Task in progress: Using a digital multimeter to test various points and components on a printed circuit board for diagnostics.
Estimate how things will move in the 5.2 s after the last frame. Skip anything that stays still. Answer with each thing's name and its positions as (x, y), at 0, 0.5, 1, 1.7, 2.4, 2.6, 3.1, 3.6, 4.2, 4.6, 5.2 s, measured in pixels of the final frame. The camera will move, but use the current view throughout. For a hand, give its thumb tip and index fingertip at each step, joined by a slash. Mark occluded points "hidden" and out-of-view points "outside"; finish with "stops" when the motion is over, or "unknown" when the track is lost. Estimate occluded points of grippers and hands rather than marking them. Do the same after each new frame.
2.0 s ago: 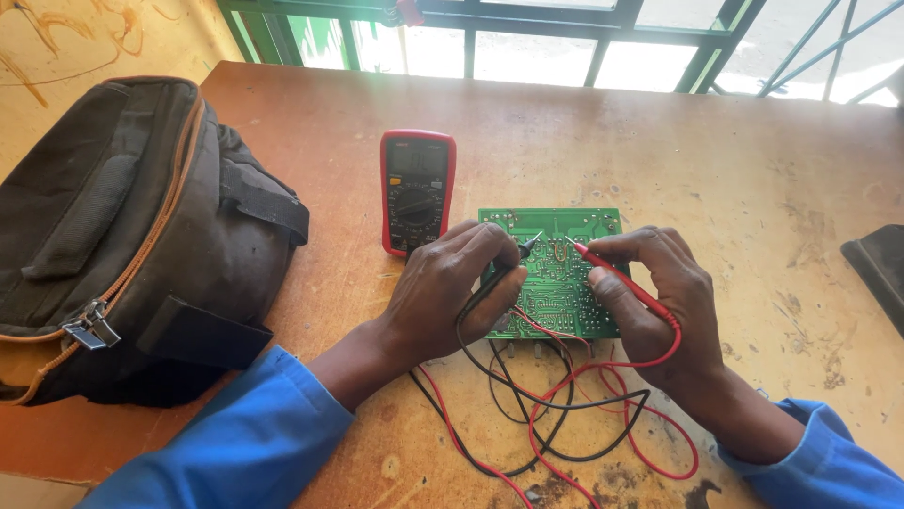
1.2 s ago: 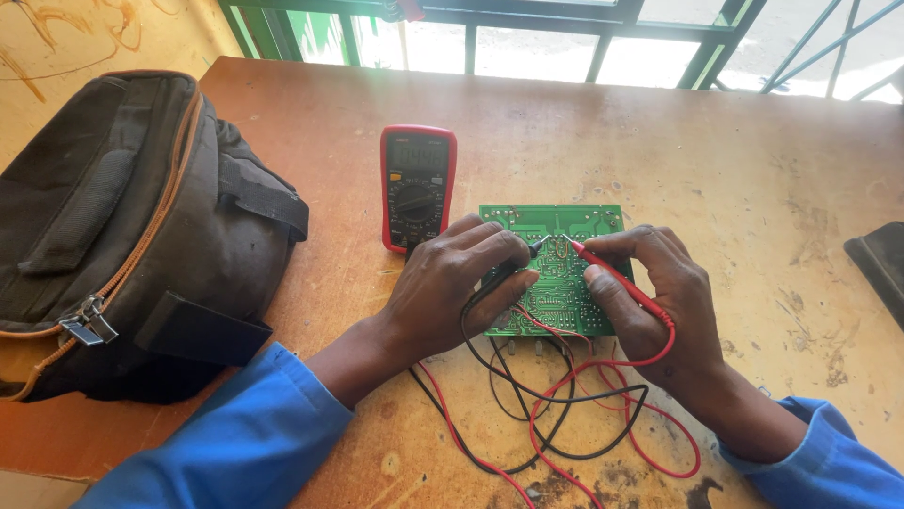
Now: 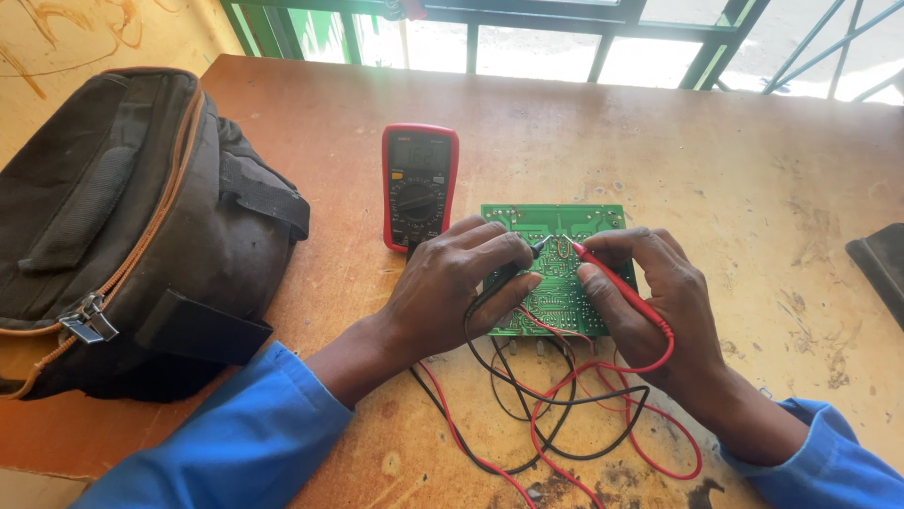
red multimeter test probe: (619, 283) (615, 286) (614, 286) (612, 287) (612, 288) (611, 290) (612, 289) (614, 288) (638, 289) (641, 293) (639, 303)
black multimeter test probe: (507, 273) (506, 273) (506, 274) (506, 275) (508, 275) (508, 275) (508, 274) (508, 273) (497, 294) (495, 298) (504, 297)
left hand: (536, 277)/(522, 273) (536, 278)/(519, 272) (536, 279)/(520, 273) (537, 279)/(521, 274) (539, 280)/(522, 274) (538, 279)/(522, 272) (538, 280)/(522, 272) (538, 279)/(521, 274) (518, 279)/(501, 290) (508, 284)/(498, 293) (523, 286)/(510, 294)
right hand: (585, 272)/(584, 253) (581, 273)/(579, 255) (579, 274)/(577, 256) (578, 275)/(576, 255) (578, 275)/(576, 255) (577, 275)/(575, 255) (578, 275)/(576, 255) (579, 275)/(577, 253) (596, 271)/(594, 262) (596, 271)/(596, 269) (595, 280)/(593, 278)

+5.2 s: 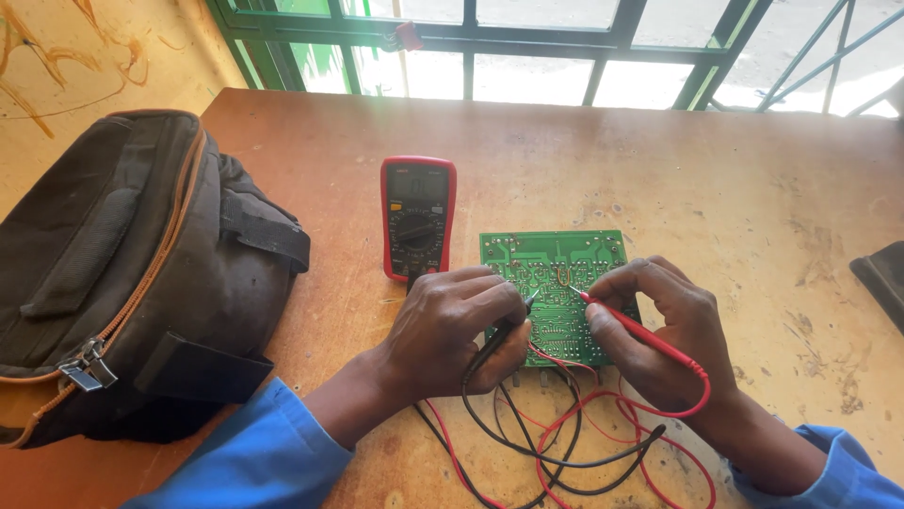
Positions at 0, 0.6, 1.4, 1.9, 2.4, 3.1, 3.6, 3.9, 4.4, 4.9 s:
red multimeter test probe: (641, 332) (640, 333) (639, 334) (639, 336) (637, 335) (641, 330) (658, 310) stops
black multimeter test probe: (503, 331) (504, 335) (503, 335) (503, 336) (503, 335) (503, 336) (513, 337) (519, 336) (526, 334) (530, 337)
left hand: (522, 319)/(509, 327) (526, 323)/(511, 330) (512, 329)/(506, 333) (518, 324)/(506, 332) (519, 325)/(507, 330) (527, 320)/(512, 331) (543, 333)/(526, 336) (558, 342)/(547, 326) (565, 350)/(553, 331) (568, 349)/(555, 331)
right hand: (596, 308)/(593, 306) (595, 310)/(591, 307) (593, 311)/(592, 304) (590, 315)/(587, 309) (591, 315)/(588, 311) (595, 308)/(595, 302) (615, 288)/(613, 285) (609, 290)/(609, 278) (604, 295)/(604, 282) (605, 287)/(608, 272)

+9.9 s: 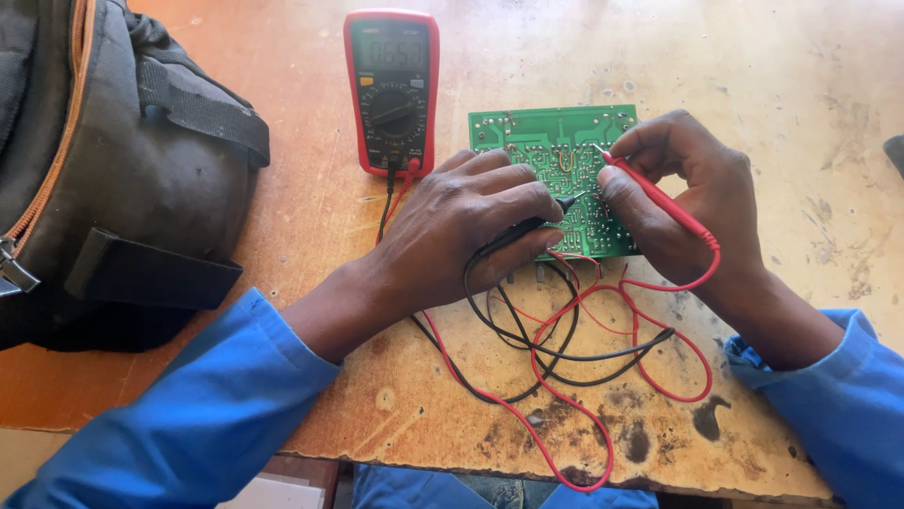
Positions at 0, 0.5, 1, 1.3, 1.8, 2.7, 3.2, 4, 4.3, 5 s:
red multimeter test probe: (658, 198) (658, 198) (660, 197) (659, 197) (667, 179) (712, 168) (704, 176) (698, 179) (698, 179) (707, 178)
black multimeter test probe: (528, 226) (529, 224) (531, 224) (530, 224) (505, 190) (473, 153) (469, 158) (468, 154) (448, 147) (468, 157)
left hand: (563, 236)/(551, 226) (565, 234)/(553, 224) (566, 227)/(554, 220) (567, 226)/(555, 221) (537, 181)/(542, 175) (507, 140)/(507, 145) (508, 141)/(508, 150) (502, 134)/(503, 145) (485, 132)/(484, 147) (502, 138)/(502, 150)
right hand: (610, 174)/(614, 161) (607, 175)/(614, 160) (611, 171)/(614, 158) (608, 176)/(615, 159) (615, 165)/(615, 141) (654, 141)/(652, 140) (643, 151)/(643, 146) (642, 159)/(640, 152) (643, 157)/(640, 151) (647, 153)/(645, 147)

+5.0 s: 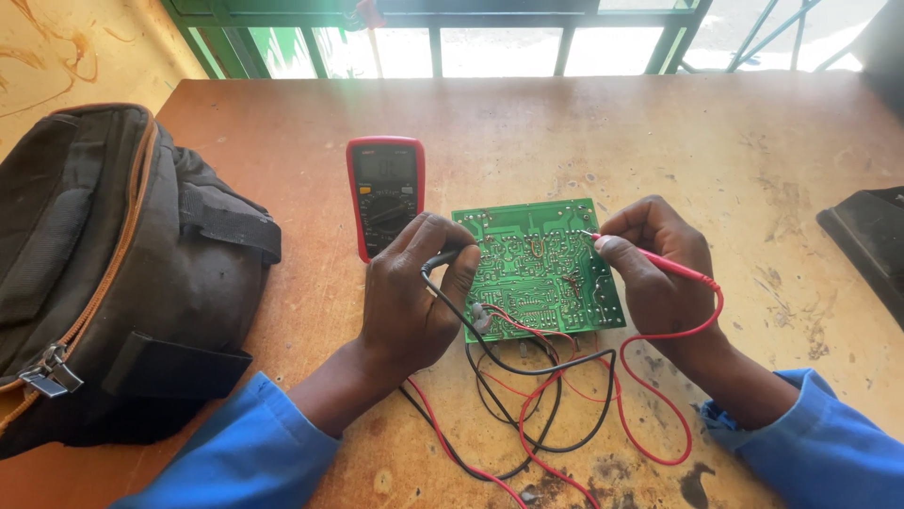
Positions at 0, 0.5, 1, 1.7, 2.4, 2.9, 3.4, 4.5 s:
red multimeter test probe: (658, 260) (647, 270) stops

